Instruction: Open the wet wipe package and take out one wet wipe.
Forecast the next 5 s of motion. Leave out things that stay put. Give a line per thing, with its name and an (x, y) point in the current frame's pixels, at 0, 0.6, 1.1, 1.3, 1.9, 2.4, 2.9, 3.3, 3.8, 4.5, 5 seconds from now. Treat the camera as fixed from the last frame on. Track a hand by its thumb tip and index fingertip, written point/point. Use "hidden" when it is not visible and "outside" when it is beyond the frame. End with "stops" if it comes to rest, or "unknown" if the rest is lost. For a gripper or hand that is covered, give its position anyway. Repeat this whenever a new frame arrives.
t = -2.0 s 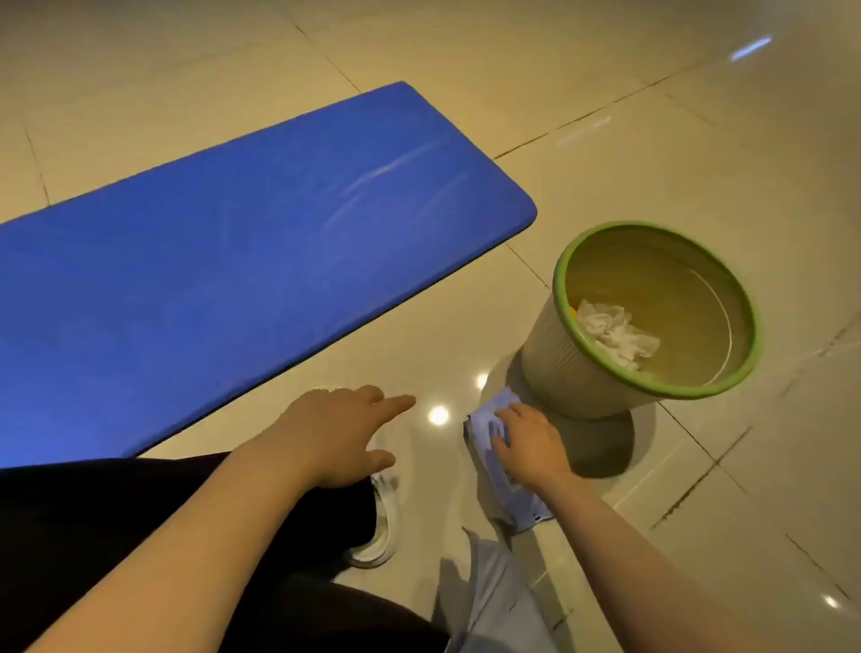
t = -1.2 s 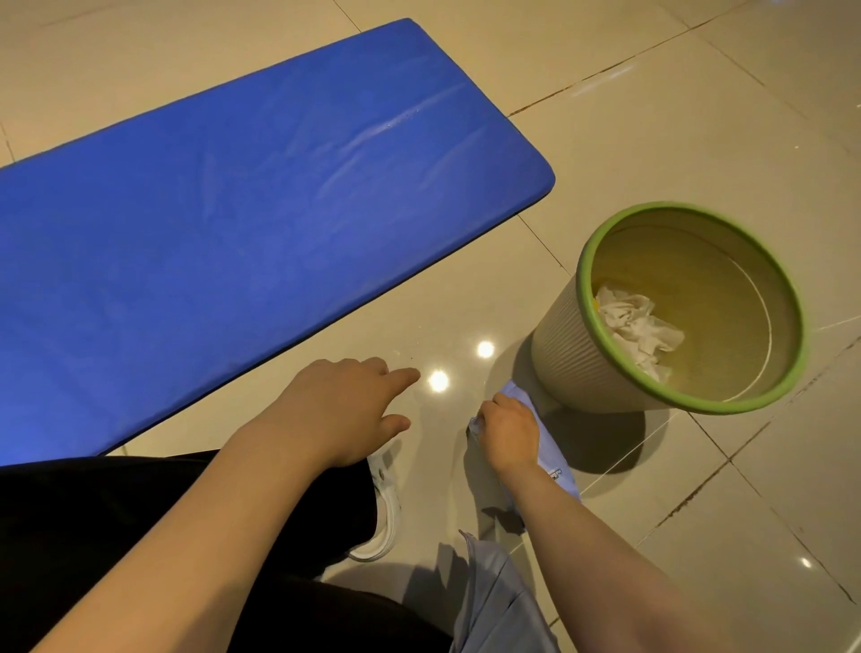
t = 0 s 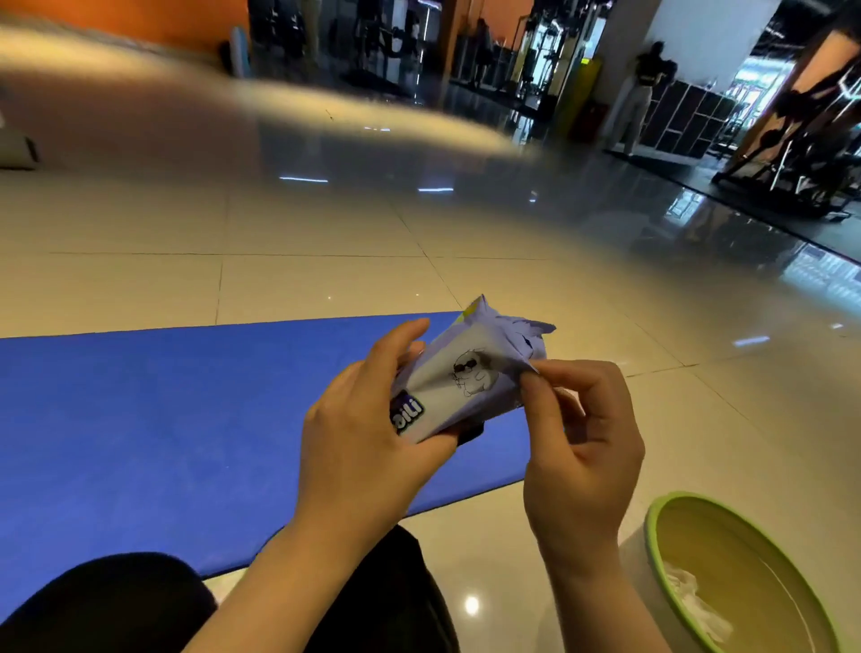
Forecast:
purple wet wipe package: (464, 373) (360, 492) (366, 528) (367, 534) (347, 626) (356, 607) (352, 614) (348, 618) (363, 611) (315, 571) (303, 563)
left hand: (469, 426)/(435, 316) (375, 520)/(400, 468) (368, 489)/(358, 423) (360, 524)/(347, 452) (305, 600)/(332, 536) (311, 589)/(314, 504) (359, 589)/(359, 496) (342, 621)/(305, 465) (337, 624)/(321, 495) (336, 532)/(359, 511) (324, 503)/(325, 512)
right hand: (539, 374)/(533, 377) (436, 467)/(439, 412) (423, 550)/(419, 487) (424, 585)/(409, 509) (354, 630)/(359, 497) (372, 625)/(376, 533) (361, 614)/(342, 536) (398, 490)/(377, 446) (417, 558)/(421, 479) (347, 576)/(355, 469) (345, 565)/(354, 462)

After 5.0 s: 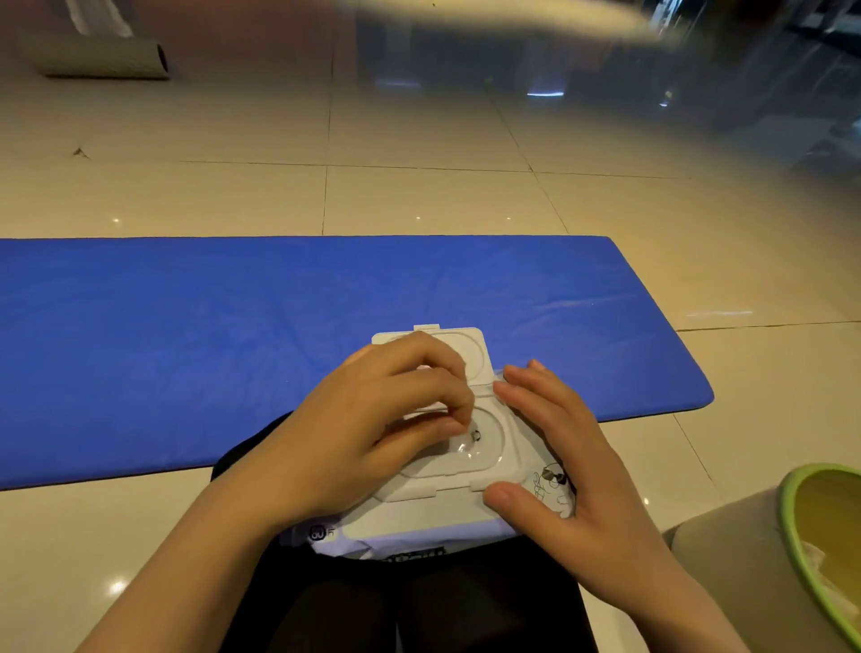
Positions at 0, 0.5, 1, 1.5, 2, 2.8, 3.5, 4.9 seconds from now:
purple wet wipe package: (444, 469) (438, 477) (440, 479) (416, 482) (401, 484) (404, 484) (412, 480) (412, 494)
left hand: (467, 416)/(466, 425) (492, 439)/(495, 430) (485, 433)/(481, 439) (347, 434)/(365, 441) (328, 446)/(352, 437) (360, 456)/(360, 440) (350, 456)/(347, 460) (346, 454)/(337, 439)
right hand: (486, 479)/(491, 379) (486, 483)/(493, 384) (483, 486)/(494, 387) (480, 488)/(465, 410) (402, 466)/(381, 449) (424, 469)/(399, 446) (449, 444)/(449, 434) (439, 441)/(440, 413)

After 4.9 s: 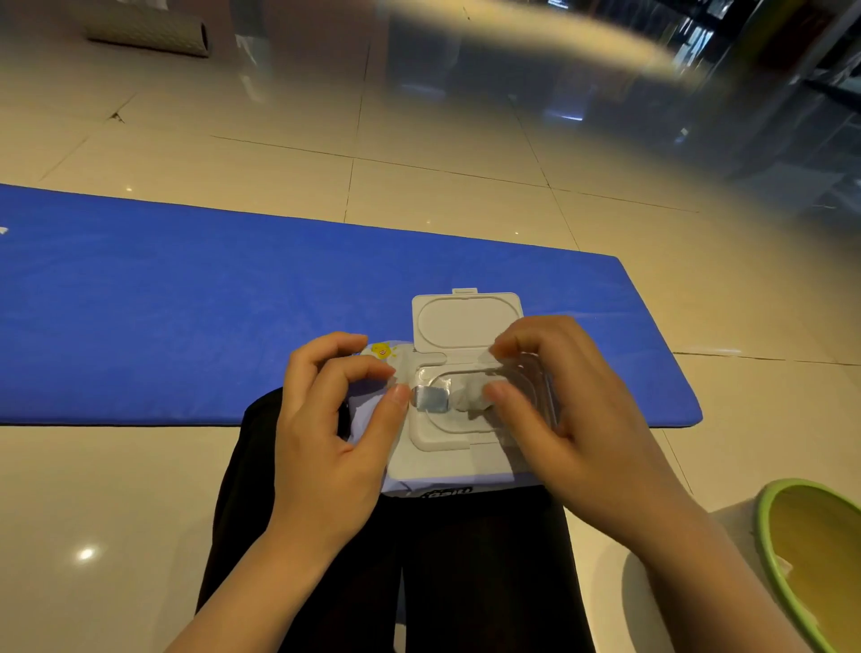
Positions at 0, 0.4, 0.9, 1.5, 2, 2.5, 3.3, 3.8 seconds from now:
purple wet wipe package: (455, 423) (462, 424) (483, 438) (493, 432) (550, 458) (473, 434) (491, 442) (490, 452)
white wet wipe: (474, 393) (503, 372) (543, 360) (594, 358) (585, 377) (565, 332) (634, 343) (692, 362)
left hand: (400, 384)/(394, 370) (397, 386)/(400, 358) (450, 357)/(454, 356) (432, 372)/(432, 389) (577, 524)/(538, 373) (399, 452)/(397, 341) (421, 354)/(417, 364) (428, 366)/(427, 380)
right hand: (482, 380)/(485, 357) (529, 331)/(528, 337) (579, 298)/(583, 301) (674, 291)/(676, 301) (605, 293)/(603, 309) (637, 246)/(631, 254) (751, 250)/(748, 261) (783, 280)/(785, 254)

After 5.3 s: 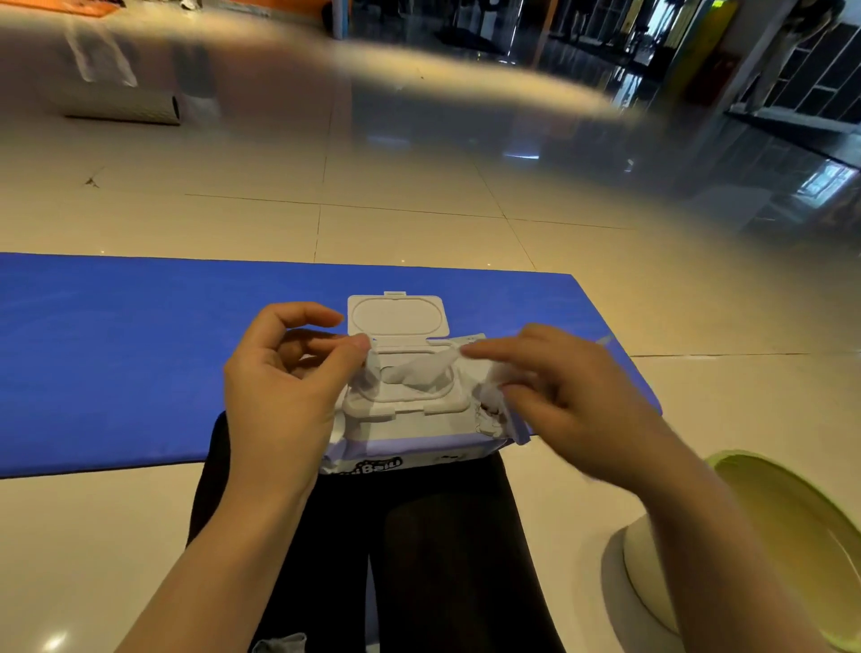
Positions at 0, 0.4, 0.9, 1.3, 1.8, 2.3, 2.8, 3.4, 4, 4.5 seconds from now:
white wet wipe: (509, 384) (515, 478) (518, 467) (525, 463) (504, 463) (523, 471) (529, 466) (539, 448) (547, 431) (525, 386)
left hand: (366, 333)/(340, 319) (382, 325)/(345, 299) (368, 323)/(335, 302) (373, 325)/(339, 304) (357, 336)/(342, 329) (400, 344)/(380, 330) (419, 400)/(435, 380) (413, 413)/(431, 386) (420, 419)/(423, 398) (416, 380)/(375, 249)
right hand: (503, 376)/(451, 353) (430, 371)/(375, 364) (447, 365)/(396, 365) (416, 366)/(393, 362) (474, 404)/(380, 380) (489, 391)/(422, 358) (510, 386)/(446, 354) (522, 375)/(470, 344) (506, 344)/(467, 320) (501, 320)/(458, 305)

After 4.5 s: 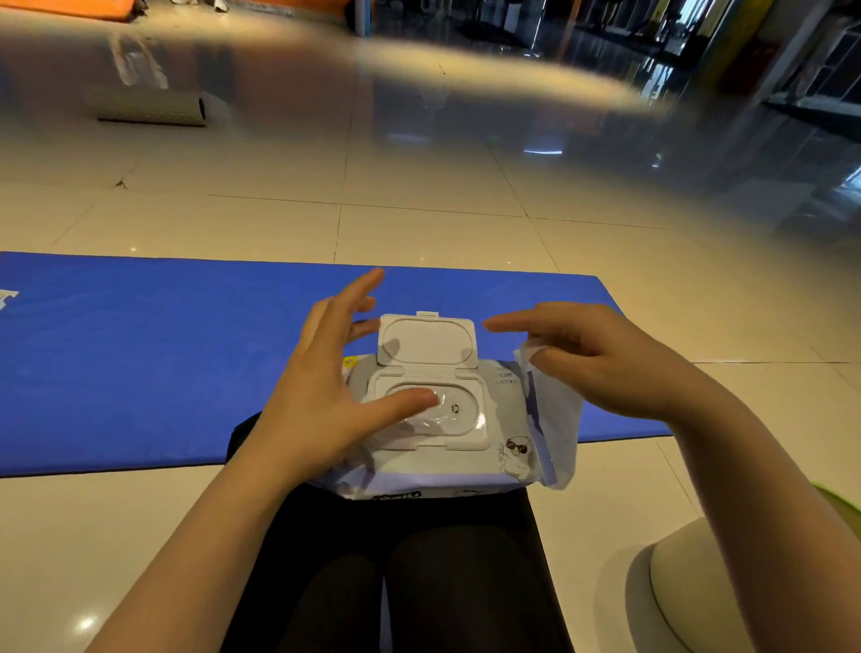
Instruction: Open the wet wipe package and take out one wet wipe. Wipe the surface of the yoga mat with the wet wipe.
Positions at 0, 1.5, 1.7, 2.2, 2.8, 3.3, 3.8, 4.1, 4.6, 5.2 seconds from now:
purple wet wipe package: (430, 425) (457, 406) (481, 394) (566, 471) (553, 582) (582, 582) (591, 554) stops
white wet wipe: (554, 415) (584, 445) (599, 459) (650, 553) (597, 639) (614, 610) (645, 560) (670, 491) (635, 364) (528, 378)
left hand: (437, 411)/(395, 268) (425, 422)/(438, 379) (452, 360)/(467, 350) (597, 417)/(586, 429) (586, 518)/(587, 507) (601, 552)/(599, 542) (627, 509)/(629, 500) (651, 499)/(657, 481) (587, 330)/(596, 320) (485, 357)/(495, 351)
right hand: (528, 340)/(482, 326) (518, 492)/(506, 385) (562, 432)/(573, 385) (676, 488)/(674, 506) (625, 617)/(621, 629) (621, 603)/(625, 588) (666, 545)/(655, 544) (712, 448)/(702, 449) (749, 305)/(732, 308) (569, 343)/(565, 347)

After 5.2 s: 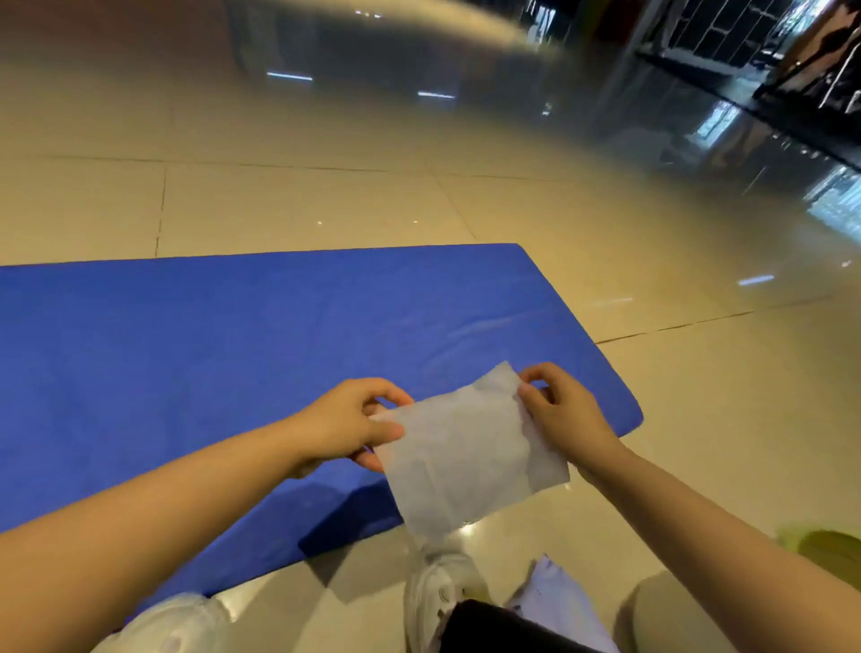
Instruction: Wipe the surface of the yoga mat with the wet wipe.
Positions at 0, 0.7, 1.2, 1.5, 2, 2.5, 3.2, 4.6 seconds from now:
white wet wipe: (468, 451) (430, 450) (434, 412) (437, 400) (306, 323) (148, 310) (190, 497) (361, 454)
blue yoga mat: (235, 384) (273, 387) (280, 375) (273, 367) (137, 284) (16, 303) (87, 413) (190, 402)
left hand: (395, 430)/(411, 416) (326, 549)/(336, 484) (289, 510)/(292, 476) (273, 442)/(279, 431) (5, 340)/(5, 317) outside outside (242, 557)/(257, 540)
right hand: (522, 379)/(515, 384) (406, 521)/(399, 472) (423, 463)/(416, 433) (431, 443)/(424, 412) (282, 359)/(290, 331) (147, 352)/(156, 320) (162, 532)/(175, 498) (322, 486)/(336, 438)

